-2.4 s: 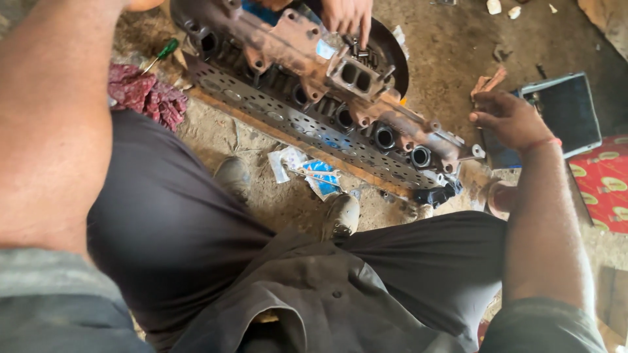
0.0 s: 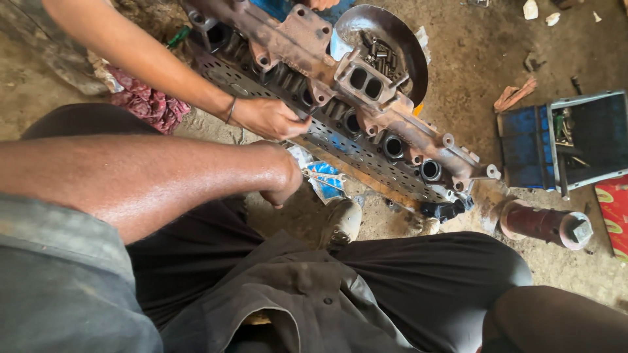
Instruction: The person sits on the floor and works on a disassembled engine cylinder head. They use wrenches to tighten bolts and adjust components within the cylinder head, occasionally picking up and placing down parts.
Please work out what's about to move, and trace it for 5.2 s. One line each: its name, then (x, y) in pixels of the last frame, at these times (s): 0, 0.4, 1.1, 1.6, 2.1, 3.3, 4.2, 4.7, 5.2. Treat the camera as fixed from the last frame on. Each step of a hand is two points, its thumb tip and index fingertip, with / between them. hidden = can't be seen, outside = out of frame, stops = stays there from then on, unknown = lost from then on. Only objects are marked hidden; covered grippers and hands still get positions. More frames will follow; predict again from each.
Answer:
rusty exhaust manifold: (339, 80) (339, 80) (345, 75) (353, 42) outside outside outside stops
long ring spanner: (325, 176) (325, 176) (325, 176) (325, 176) (325, 176) (325, 176) (313, 173) (324, 185) (348, 111)
short open-end wrench: (328, 183) (328, 183) (328, 183) (328, 183) (328, 183) (328, 183) (326, 188) (325, 191) (321, 119)
left hand: (277, 206)/(273, 189) (312, 133)/(301, 107) (283, 84)/(338, 15) (282, 43)/outside outside outside (325, 110)/(317, 97) (313, 110)/(303, 90) (321, 128)/(327, 140)
right hand: (576, 151)/(625, 120) (497, 144)/(533, 91) (396, 151)/(422, 118) (417, 95)/(438, 77) (397, 51)/(413, 27) (398, 44)/(411, 17) (323, 173)/(319, 168) (342, 198)/(340, 188) (337, 146)/(333, 147)

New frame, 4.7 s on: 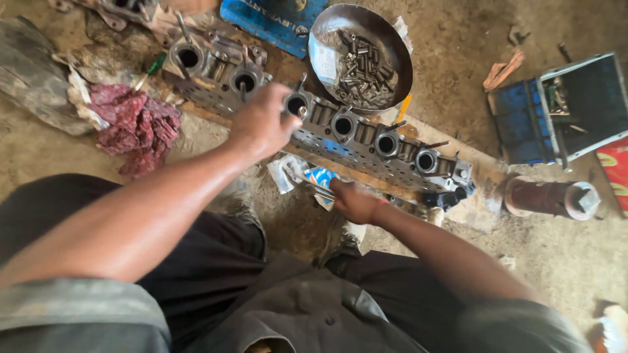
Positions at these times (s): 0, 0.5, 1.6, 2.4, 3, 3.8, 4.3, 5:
long ring spanner: (320, 190) (330, 117) (342, 119) (369, 128) (339, 124) (323, 145) (317, 150) (353, 97)
short open-end wrench: (322, 196) (305, 127) (308, 120) (310, 118) (310, 118) (307, 125) (299, 131) (287, 139)
left hand: (295, 120)/(282, 101) (307, 136)/(314, 147) (311, 126)/(317, 127) (313, 118)/(325, 121) (314, 121)/(325, 120) (313, 120)/(316, 137) (311, 115)/(318, 132) (292, 121)/(306, 131)
right hand: (339, 202)/(335, 192) (324, 153)/(320, 154) (359, 128)/(348, 135) (364, 135)/(348, 131) (358, 134)/(356, 131) (332, 180)/(330, 184) (303, 196)/(311, 187) (378, 92)/(381, 92)

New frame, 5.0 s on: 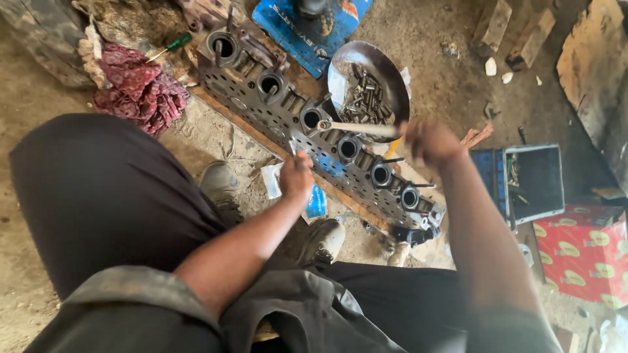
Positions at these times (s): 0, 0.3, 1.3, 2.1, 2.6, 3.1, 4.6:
long ring spanner: (363, 128) (306, 96) hidden (372, 97) (353, 108) (394, 101) (339, 196)
short open-end wrench: (293, 151) (266, 139) (291, 128) (258, 148) (294, 132) (332, 158) (338, 158)
left hand: (304, 136)/(313, 148) (286, 121)/(286, 124) (319, 118)/(318, 115) (281, 124)/(278, 133) (314, 118)/(312, 120) (344, 160)/(342, 160) (340, 169)/(353, 164)
right hand: (387, 131)/(389, 132) (269, 57)/(265, 49) (262, 81)/(253, 48) (291, 105)/(307, 87) (361, 122)/(355, 93) (401, 120)/(402, 109) (323, 209)/(329, 212)

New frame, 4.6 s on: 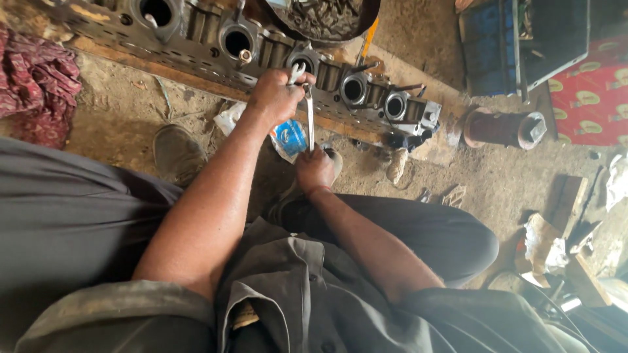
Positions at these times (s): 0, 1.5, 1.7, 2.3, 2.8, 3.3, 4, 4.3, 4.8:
long ring spanner: (311, 123) (321, 110) (322, 106) (211, 177) hidden hidden (248, 195) (283, 138) (301, 130)
short open-end wrench: (294, 77) (267, 87) (278, 91) (186, 155) hidden hidden (229, 166) hidden hidden
small metal nut: hidden hidden hidden hidden hidden hidden (357, 80) (321, 118) (319, 103)
left hand: (300, 92)/(315, 80) (290, 88)/(288, 82) (300, 93)/(293, 97) (224, 163)/(234, 171) (253, 145)/(259, 157) (251, 144)/(252, 155) (267, 192)/(270, 206) (307, 120)/(306, 128) (317, 109)/(320, 113)
right hand: (297, 145)/(305, 144) (307, 129)/(318, 125) (316, 117)/(324, 118) (354, 31)/(351, 22) outside outside (362, 88)/(359, 74) (327, 125)/(326, 113) (318, 127)/(316, 114)

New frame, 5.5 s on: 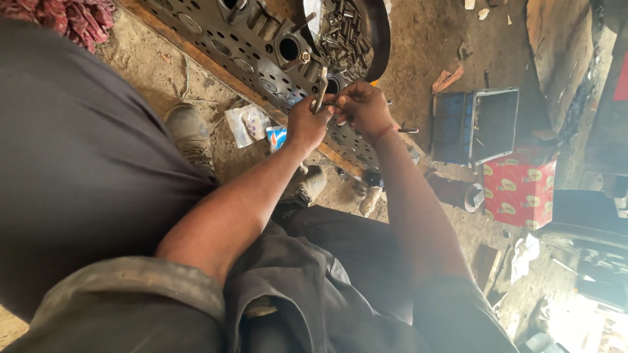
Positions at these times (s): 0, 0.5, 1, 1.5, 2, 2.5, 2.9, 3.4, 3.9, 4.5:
left hand: (335, 104)/(336, 93) (330, 107)/(337, 97) (331, 106)/(336, 94) (332, 101)/(334, 91) (327, 100)/(332, 89) (326, 96)/(332, 87) stops
right hand: (334, 94)/(334, 92) (336, 107)/(344, 101) (332, 102)/(344, 103) (322, 93)/(343, 95) (328, 96)/(347, 109) (329, 98)/(346, 100) (330, 98)/(347, 105) (327, 99)/(344, 98) (331, 99)/(348, 102) (331, 97)/(347, 103)

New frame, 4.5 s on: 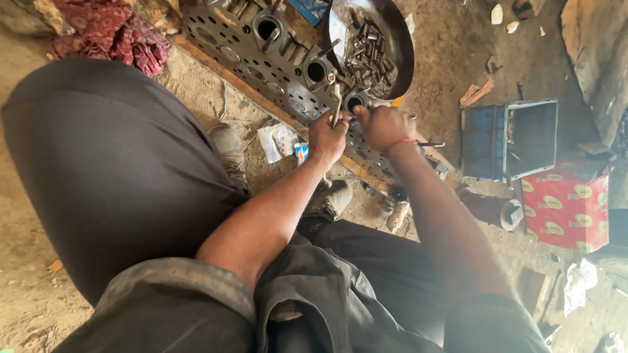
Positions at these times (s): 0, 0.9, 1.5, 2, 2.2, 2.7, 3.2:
long ring spanner: (334, 122) (334, 122) (333, 122) (331, 122) (331, 123) (331, 139) (323, 157)
left hand: (353, 111)/(359, 105) (352, 114)/(357, 108) (350, 114)/(356, 105) (344, 119)/(348, 116) (342, 121)/(345, 117) (346, 129)/(361, 128) (333, 138)/(349, 132)
right hand: (357, 115)/(373, 120) (358, 115)/(371, 123) (353, 116)/(365, 115) (351, 122)/(365, 117) (350, 115)/(363, 121) (334, 161)/(337, 155) (349, 149)/(344, 150)

